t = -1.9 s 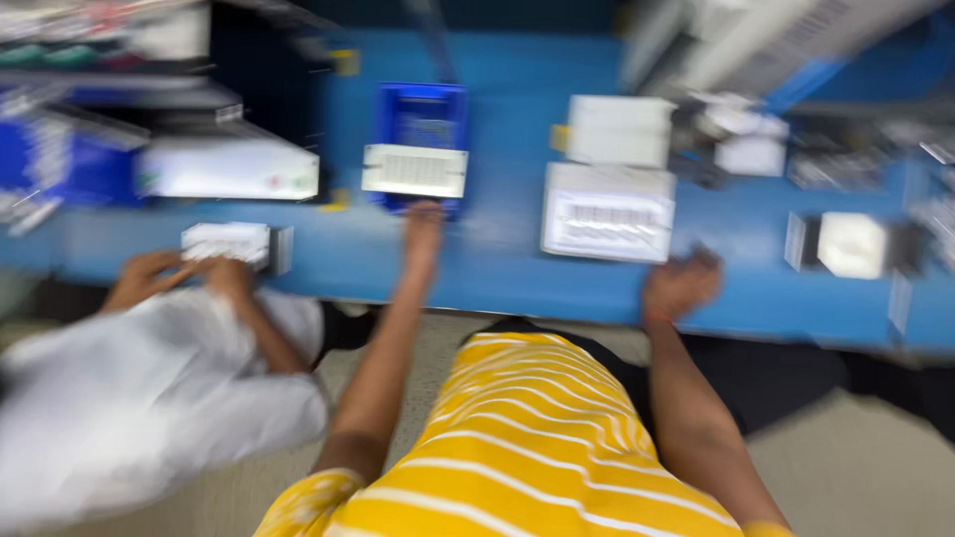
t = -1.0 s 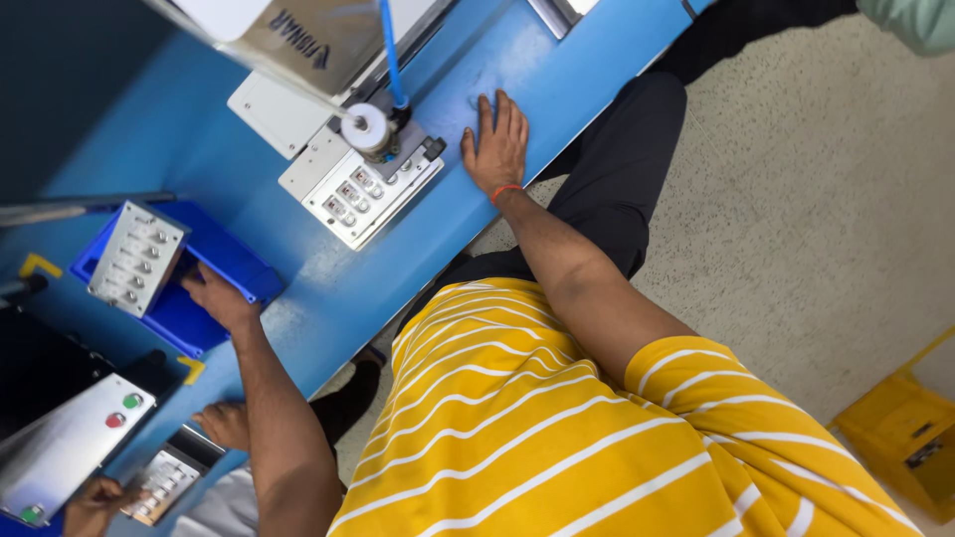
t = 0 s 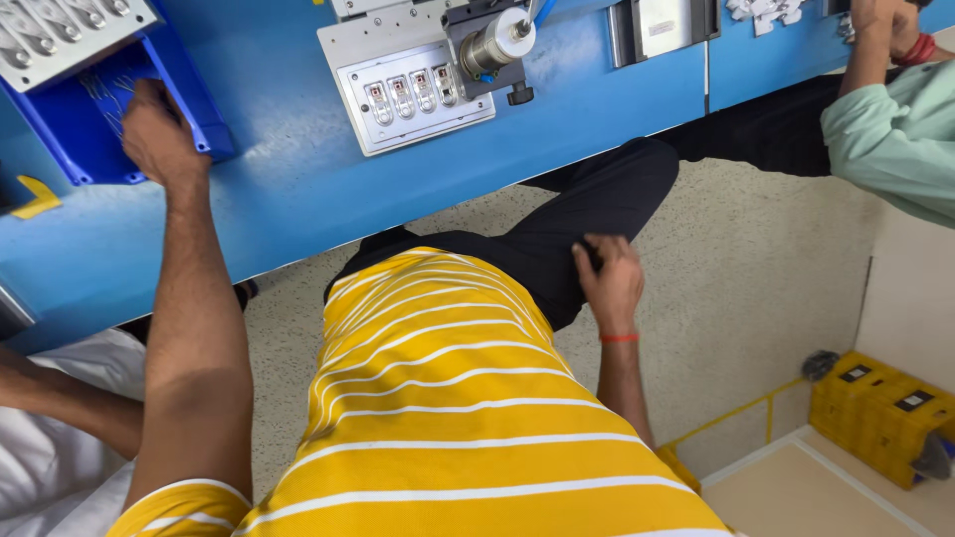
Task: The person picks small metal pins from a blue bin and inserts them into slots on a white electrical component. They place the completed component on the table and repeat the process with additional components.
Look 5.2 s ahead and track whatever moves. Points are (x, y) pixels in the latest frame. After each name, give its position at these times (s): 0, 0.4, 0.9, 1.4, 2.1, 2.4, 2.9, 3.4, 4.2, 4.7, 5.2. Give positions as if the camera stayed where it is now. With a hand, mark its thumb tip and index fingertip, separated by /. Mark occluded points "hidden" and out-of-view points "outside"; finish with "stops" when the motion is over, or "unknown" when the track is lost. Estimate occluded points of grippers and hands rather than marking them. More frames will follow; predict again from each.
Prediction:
bunch of small metal pins: hidden hidden hidden hidden (168, 107) (175, 120) (174, 123) (239, 151) (375, 210) (424, 210) (427, 207)
left hand: (175, 90)/(167, 88) (174, 83)/(163, 88) (171, 80)/(159, 91) (163, 75)/(160, 80) (126, 76)/(139, 67) (146, 94)/(150, 84) (142, 87)/(157, 85) (204, 87)/(186, 89) (400, 207)/(395, 208) (431, 200)/(428, 203) (444, 203)/(451, 208)
right hand: (577, 245)/(590, 237) (578, 253)/(581, 254) (549, 275)/(552, 267) (518, 233)/(520, 220) (504, 227)/(507, 207) (499, 227)/(501, 207) (495, 232)/(497, 212) (494, 231)/(494, 209) (432, 215)/(427, 185) (451, 204)/(449, 191) (454, 207)/(453, 195)

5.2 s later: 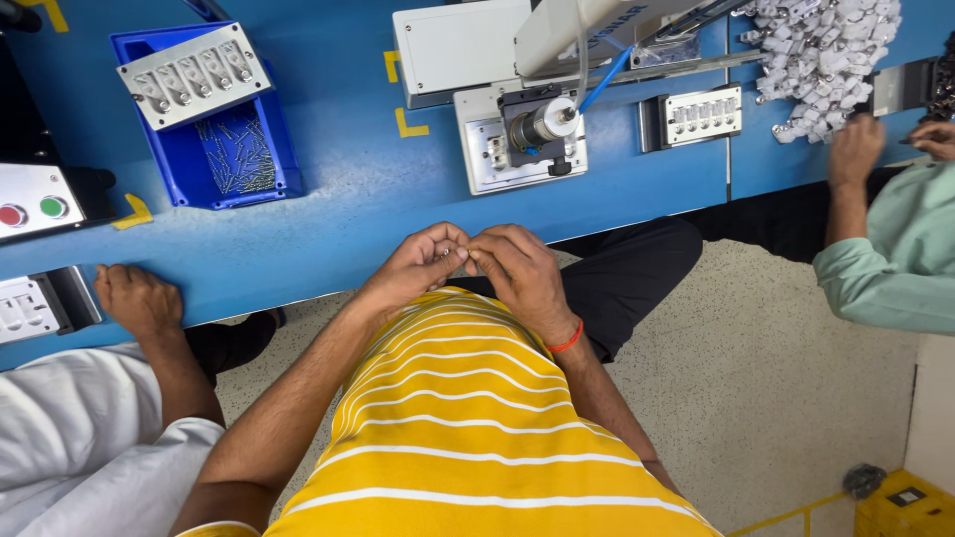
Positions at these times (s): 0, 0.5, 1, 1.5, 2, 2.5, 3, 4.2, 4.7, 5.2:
bunch of small metal pins: (448, 252) (435, 237) (441, 237) (438, 242) (445, 250) (441, 256) (456, 256) (449, 238) (421, 224) (428, 229)
small metal pin: hidden (489, 227) (590, 130) (579, 138) (459, 245) (452, 257) (473, 246) (458, 239) (476, 173) hidden
left hand: (464, 250)/(469, 255) (444, 229)/(452, 227) (444, 237)/(464, 229) (448, 239)/(458, 237) (464, 255)/(460, 248) (461, 263)/(459, 257) (455, 256)/(467, 257) (455, 240)/(462, 242) (416, 220)/(439, 218) (427, 216)/(452, 214)
right hand: (475, 254)/(475, 243) (506, 229)/(508, 221) (589, 131)/(595, 125) (581, 136)/(587, 125) (462, 260)/(465, 236) (461, 272)/(456, 262) (480, 235)/(473, 240) (460, 250)/(460, 236) (479, 178)/(479, 166) (435, 249)/(434, 234)

